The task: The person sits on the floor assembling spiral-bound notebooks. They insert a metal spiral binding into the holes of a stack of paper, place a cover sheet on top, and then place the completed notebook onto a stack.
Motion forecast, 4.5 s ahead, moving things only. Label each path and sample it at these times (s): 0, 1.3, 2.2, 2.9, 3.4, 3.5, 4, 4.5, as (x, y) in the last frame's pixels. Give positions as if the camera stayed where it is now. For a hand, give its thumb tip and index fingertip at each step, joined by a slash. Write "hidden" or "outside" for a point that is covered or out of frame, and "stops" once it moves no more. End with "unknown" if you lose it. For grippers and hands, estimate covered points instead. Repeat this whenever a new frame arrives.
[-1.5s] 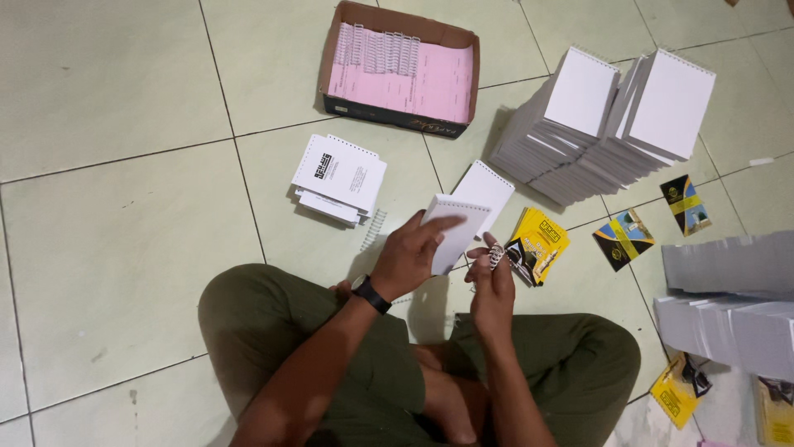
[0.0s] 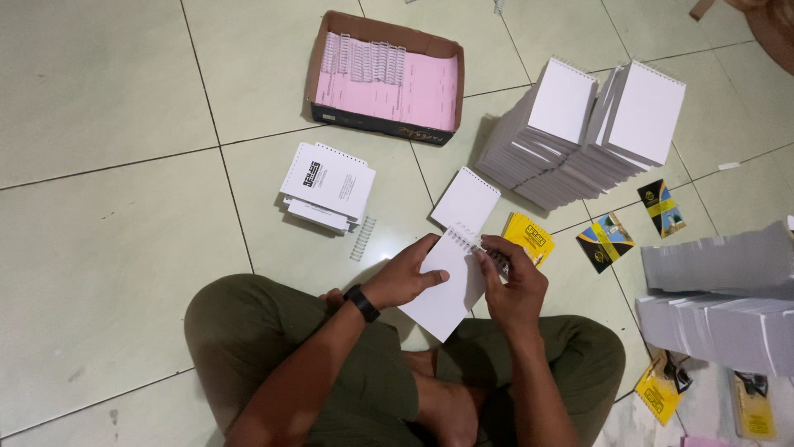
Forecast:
white punched paper stack: (447, 288) (447, 305) (443, 307) (438, 308) (440, 313) (438, 312) (442, 314) (450, 316)
metal spiral binding: (476, 250) (486, 281) (478, 269) (475, 272) (483, 280) (481, 281) (483, 285) (488, 287)
left hand: (444, 275)/(450, 254) (448, 295)/(454, 262) (449, 295)/(461, 264) (443, 300)/(459, 267) (452, 307)/(466, 268) (446, 303)/(461, 267) (448, 306)/(462, 273) (457, 307)/(468, 283)
right hand: (481, 256)/(488, 247) (464, 262)/(466, 255) (471, 264)/(467, 270) (472, 271)/(470, 273) (481, 282)/(486, 284) (476, 281)/(484, 283) (487, 289)/(489, 295) (493, 301)/(499, 306)

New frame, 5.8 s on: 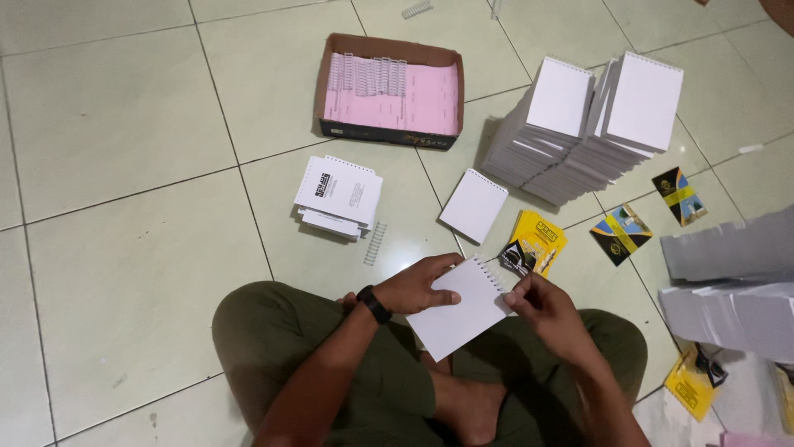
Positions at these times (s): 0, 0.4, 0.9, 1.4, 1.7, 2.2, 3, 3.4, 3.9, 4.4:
white punched paper stack: (457, 309) (457, 309) (459, 312) (458, 311) (456, 307) (447, 302) (462, 274) (515, 126) (556, 87) (561, 92)
metal spiral binding: (493, 279) (493, 280) (493, 280) (494, 277) (493, 279) (478, 267) (493, 248) (531, 84) (565, 52) (573, 59)
left hand: (465, 301)/(472, 271) (466, 300)/(473, 266) (465, 303)/(474, 270) (465, 303)/(477, 275) (461, 299)/(469, 268) (451, 291)/(459, 259) (461, 275)/(457, 258) (517, 129)/(500, 112) (552, 106)/(528, 74) (544, 99)/(521, 70)
right hand: (508, 295)/(516, 299) (497, 292)/(508, 292) (492, 288)/(493, 269) (488, 286)/(490, 278) (489, 294)/(497, 290) (470, 264)/(477, 265) (494, 261)/(496, 259) (514, 246)/(506, 243) (486, 253)/(479, 251) (485, 257)/(478, 255)

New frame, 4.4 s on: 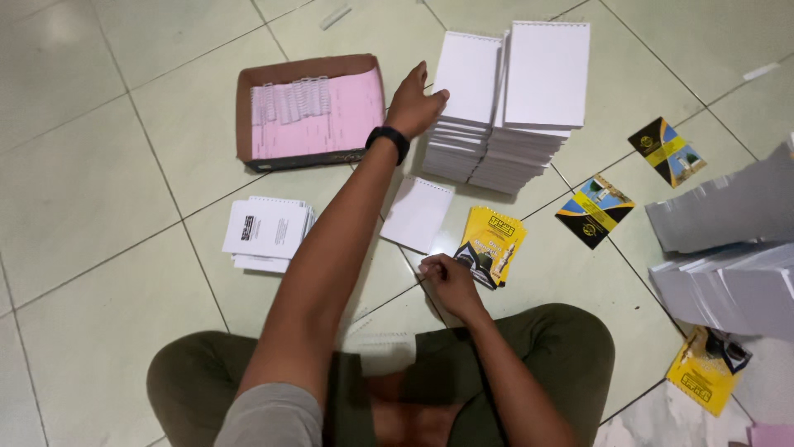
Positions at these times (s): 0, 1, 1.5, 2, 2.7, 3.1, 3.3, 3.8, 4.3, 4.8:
punched paper stack with black logo: (264, 228) (264, 228) (269, 230) (253, 233) (374, 266) (374, 264) (372, 267) (350, 265) (379, 276) (382, 281)
left hand: (445, 92)/(420, 63) (238, 239)/(197, 226) (249, 241)/(225, 222) (192, 226)/(160, 225) (357, 274)/(348, 257) (360, 268)/(349, 260) (364, 269)/(354, 263) (341, 267)/(330, 253) (371, 277)/(365, 259) (370, 276)/(369, 264)
right hand: (428, 268)/(423, 267) (322, 265)/(321, 246) (282, 233)/(284, 207) (271, 245)/(273, 219) (383, 279)/(392, 258) (388, 273)/(387, 269) (377, 284)/(387, 270) (407, 250)/(421, 228) (478, 275)/(474, 252) (475, 274)/(479, 273)

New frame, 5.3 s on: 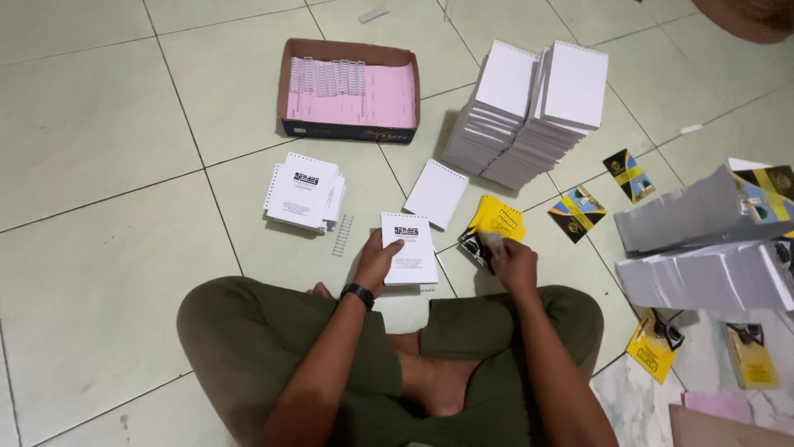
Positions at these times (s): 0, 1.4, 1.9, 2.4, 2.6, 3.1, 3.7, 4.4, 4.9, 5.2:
punched paper stack with black logo: (408, 248) (382, 239) (385, 239) (381, 238) (381, 236) (382, 231) (389, 231) (387, 234) (387, 231) (392, 238)
yellow cover sheet: (495, 233) (382, 232) (384, 234) (380, 233) (380, 231) hidden hidden hidden hidden hidden
blank white cover sheet: (437, 194) (438, 193) (439, 189) (438, 186) (436, 189) (381, 226) (390, 234) (387, 236) (387, 234) (392, 238)
left hand: (403, 243)/(398, 230) (374, 229)/(367, 226) (380, 229)/(370, 226) (375, 230)/(368, 228) (374, 229)/(369, 228) (366, 215)/(366, 218) (380, 237)/(360, 218) (375, 238)/(364, 225) (376, 238)/(364, 225) (389, 240)/(362, 225)
right hand: (501, 248)/(497, 242) (435, 221)/(436, 223) (432, 219)/(438, 222) (444, 209)/(447, 207) (428, 217)/(435, 220) (390, 263)/(378, 242) (400, 247)/(407, 224) (401, 247)/(399, 241) (403, 242)/(399, 238) (405, 256)/(409, 249)

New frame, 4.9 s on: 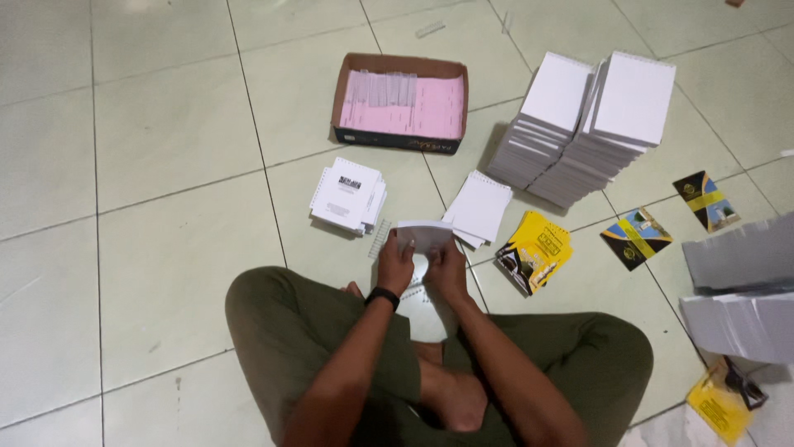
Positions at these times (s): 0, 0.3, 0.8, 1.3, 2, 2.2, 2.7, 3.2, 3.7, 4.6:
punched paper stack with black logo: (423, 237) (427, 244) (410, 212) (441, 248) (452, 274) (449, 275) (450, 274) (450, 277) (448, 284) (445, 286)
blank white cover sheet: (423, 240) (427, 244) (410, 212) (441, 248) (452, 274) (449, 275) (450, 274) (450, 277) (448, 284) (445, 286)
metal spiral binding: hidden hidden (436, 288) (500, 235) (478, 241) (478, 241) (480, 243) (477, 248) (481, 256) (478, 256)
left hand: (411, 243)/(402, 229) (424, 246)/(400, 229) (405, 213)/(393, 194) (438, 248)/(431, 227) (457, 266)/(449, 244) (457, 267)/(449, 244) (454, 266)/(447, 244) (453, 269)/(450, 246) (456, 277)/(456, 250) (449, 278)/(455, 250)
right hand: (438, 249)/(435, 245) (438, 262)/(443, 256) (448, 291)/(445, 283) (501, 246)/(500, 230) (465, 243)/(479, 244) (467, 242)/(479, 242) (472, 244)/(477, 236) (471, 255)/(475, 239) (466, 257)/(470, 254) (469, 255)/(471, 254)

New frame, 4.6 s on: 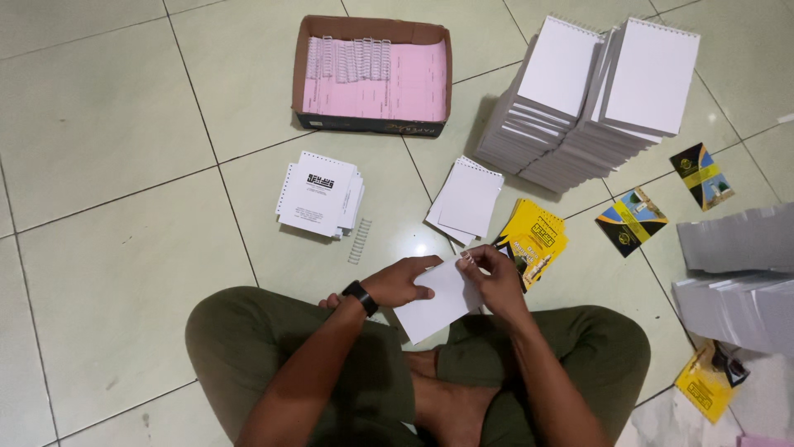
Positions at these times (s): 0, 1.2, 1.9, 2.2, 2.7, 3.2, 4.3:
punched paper stack with black logo: (435, 299) (428, 293) (427, 287) (426, 284) (428, 284) (428, 285) (429, 298)
blank white cover sheet: (435, 299) (428, 293) (427, 287) (426, 284) (428, 284) (428, 285) (429, 298)
metal spiral binding: (471, 267) (463, 262) (459, 257) (457, 253) (458, 252) (458, 255) (463, 267)
left hand: (440, 293)/(444, 256) (428, 291)/(441, 260) (430, 289)/(436, 255) (433, 283)/(434, 246) (430, 281)/(437, 252) (428, 283)/(437, 254) (435, 294)/(439, 257)
right hand: (460, 262)/(462, 260) (462, 267)/(469, 275) (467, 265)/(467, 274) (466, 266)/(467, 271) (464, 263)/(471, 265) (468, 274)/(477, 273) (467, 270)/(468, 270)

